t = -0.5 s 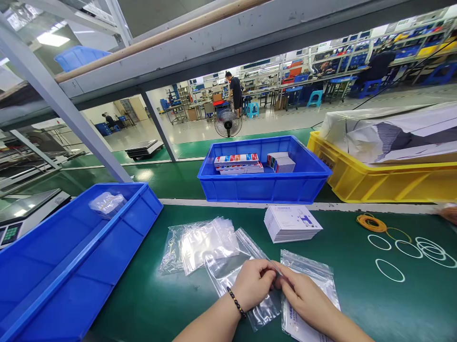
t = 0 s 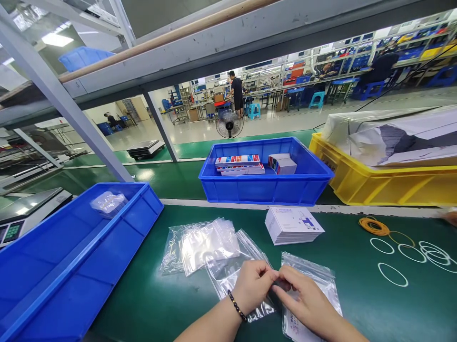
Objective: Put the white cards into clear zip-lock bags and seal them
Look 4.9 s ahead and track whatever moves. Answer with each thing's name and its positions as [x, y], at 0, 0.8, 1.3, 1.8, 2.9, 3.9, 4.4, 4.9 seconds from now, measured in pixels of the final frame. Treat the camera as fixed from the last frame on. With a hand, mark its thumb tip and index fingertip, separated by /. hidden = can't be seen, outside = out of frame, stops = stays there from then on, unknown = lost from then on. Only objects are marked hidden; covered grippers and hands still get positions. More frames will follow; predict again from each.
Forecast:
clear zip-lock bag: [253, 296] [263, 300] [265, 292] [280, 296] [282, 309] [290, 318] stops
white printed card: [296, 219] [296, 219] [296, 219] [296, 219] [298, 256] [290, 323] stops
left hand: [275, 272]/[273, 284] [274, 276]/[270, 293] [270, 262]/[265, 283] [276, 282]/[267, 289] [278, 286]/[283, 294] [278, 274]/[273, 277] [278, 275]/[276, 276] [277, 276]/[276, 280]
right hand: [273, 281]/[281, 293] [281, 275]/[280, 289] [279, 283]/[269, 274] [295, 302]/[313, 310] [314, 239]/[313, 236] [284, 275]/[292, 284] [285, 273]/[293, 286] [281, 272]/[289, 287]

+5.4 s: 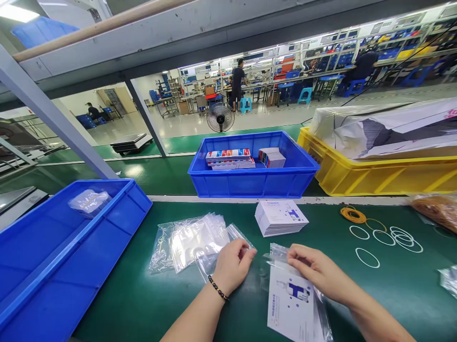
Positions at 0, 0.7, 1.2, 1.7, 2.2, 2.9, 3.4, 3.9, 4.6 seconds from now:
clear zip-lock bag: [291, 298] [298, 290] stops
white printed card: [291, 303] [299, 296] stops
clear zip-lock bag: [216, 264] [247, 279] [246, 288] [248, 290] [252, 293] [256, 294] [263, 299] [271, 303] [270, 298]
white printed card: [282, 212] [282, 212] [282, 212] [282, 212] [282, 212] [282, 212] [288, 225] [272, 301] [270, 304]
left hand: [253, 250]/[252, 252] [257, 269]/[264, 264] [259, 252]/[259, 271] [265, 271]/[258, 283] [253, 251]/[257, 254] [260, 270]/[259, 275] [266, 278]/[268, 285] [267, 264]/[265, 271] [266, 259]/[259, 263]
right hand: [286, 257]/[292, 270] [269, 259]/[264, 244] [271, 269]/[254, 255] [269, 260]/[275, 278] [271, 264]/[266, 273] [293, 223]/[289, 212] [308, 226]/[305, 215] [282, 264]/[280, 274] [276, 264]/[269, 251]

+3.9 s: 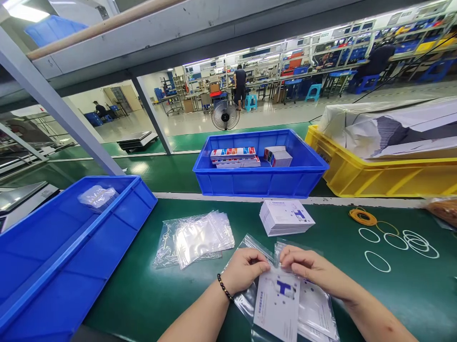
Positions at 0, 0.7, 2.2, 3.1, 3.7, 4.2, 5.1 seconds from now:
clear zip-lock bag: [276, 302] [275, 298] [290, 295] [300, 288] stops
white printed card: [277, 301] [275, 303] [290, 301] [302, 295] stops
clear zip-lock bag: [245, 271] [245, 271] [250, 279] [241, 268] [242, 270] [254, 287] [263, 287]
left hand: [272, 264]/[270, 271] [271, 259]/[264, 263] [261, 254]/[259, 259] [269, 259]/[267, 271] [267, 267]/[260, 279] [255, 248]/[258, 261] [268, 274]/[267, 278]
right hand: [287, 265]/[286, 274] [281, 264]/[274, 251] [293, 257]/[301, 271] [273, 266]/[257, 255] [271, 262]/[278, 279] [274, 265]/[264, 266] [312, 221]/[310, 211]

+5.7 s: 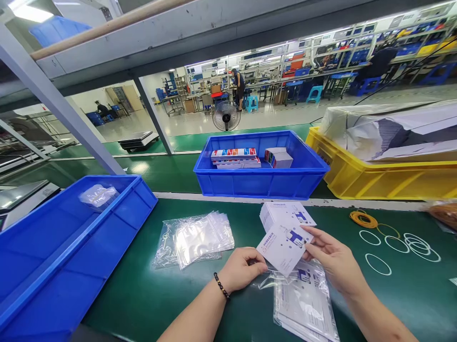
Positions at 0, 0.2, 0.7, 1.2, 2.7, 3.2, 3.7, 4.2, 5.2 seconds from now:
clear zip-lock bag: [263, 296] [263, 303] [275, 304] [274, 302] [303, 288] [308, 279] stops
white printed card: [285, 243] [284, 265] [276, 310] [274, 309] [302, 292] [303, 283] stops
clear zip-lock bag: hidden hidden hidden hidden [204, 238] [204, 238] [208, 236] [220, 248] [261, 271]
pile of clear zip-lock bags: [194, 240] [194, 240] [194, 240] [194, 240] [194, 240] [194, 240] [199, 240] [210, 251] [206, 258]
left hand: [267, 268]/[268, 270] [270, 268]/[270, 273] [273, 264]/[265, 262] [269, 264]/[265, 266] [283, 289]/[286, 282] [258, 253]/[263, 251] [206, 227]/[201, 215] [221, 247]/[212, 246] [286, 273]/[281, 277]
right hand: [299, 242]/[297, 226] [294, 248]/[287, 241] [281, 271]/[274, 271] [276, 262]/[284, 274] [300, 252]/[294, 246] [294, 249]/[292, 246] [291, 254]/[285, 251] [292, 256]/[286, 253] [289, 267]/[272, 252]

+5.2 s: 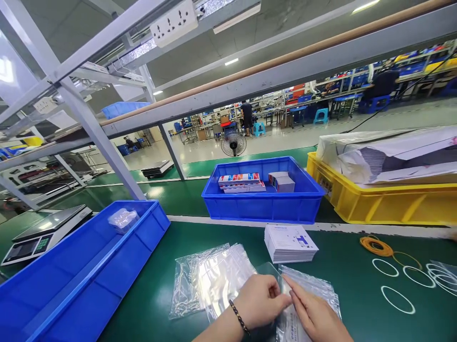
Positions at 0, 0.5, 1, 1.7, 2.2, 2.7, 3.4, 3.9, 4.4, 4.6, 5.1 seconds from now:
clear zip-lock bag: [263, 296] [257, 302] [271, 305] [282, 319] [281, 327] [275, 329] [285, 308] [287, 309] [288, 320] [295, 320] [311, 322]
white printed card: [291, 238] [291, 238] [291, 238] [291, 238] [289, 238] [305, 231] [285, 308] [287, 316] [288, 326] [297, 327] [313, 328]
left hand: [287, 299]/[283, 305] [281, 293]/[279, 304] [278, 302]/[276, 312] [278, 310]/[275, 308] [286, 318]/[282, 321] [285, 313]/[287, 318] [288, 303]/[284, 292] [281, 294]/[276, 294] [284, 303]/[284, 302] [269, 281]/[270, 282] [238, 260]/[240, 262]
right hand: [291, 294]/[275, 277] [278, 298]/[280, 308] [287, 287]/[289, 298] [293, 310]/[304, 327] [298, 239]/[298, 232] [314, 233]/[315, 226] [288, 311]/[297, 327] [286, 293]/[294, 305] unknown

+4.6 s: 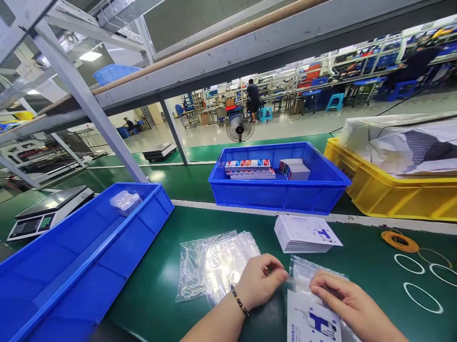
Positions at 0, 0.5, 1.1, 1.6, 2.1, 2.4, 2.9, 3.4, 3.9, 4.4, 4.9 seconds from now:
clear zip-lock bag: [313, 314] [329, 314] stops
white printed card: [313, 320] [330, 320] stops
clear zip-lock bag: [230, 266] [235, 261] [236, 265] [275, 293] [266, 293] [265, 296] [276, 299] [297, 314] [286, 318] [285, 321] [283, 327]
white printed card: [308, 230] [308, 230] [308, 230] [308, 230] [308, 230] [308, 230] [308, 230] [308, 230] [308, 230] [327, 233] [316, 283]
left hand: [284, 273]/[284, 273] [247, 248]/[248, 250] [237, 267]/[232, 268] [294, 289]/[289, 294] [297, 283]/[294, 295] [292, 288]/[285, 300] [280, 267]/[281, 283] [290, 295]/[291, 297] [294, 296]/[296, 302] [295, 298]/[296, 304] [297, 292]/[296, 296]
right hand: [308, 283]/[316, 301] [330, 268]/[324, 263] [324, 271]/[319, 273] [304, 291]/[285, 272] [297, 290]/[304, 306] [299, 285]/[310, 307] [298, 288]/[289, 281] [321, 282]/[330, 296] [343, 248]/[341, 233] [352, 246]/[347, 239] [331, 263]/[326, 261]

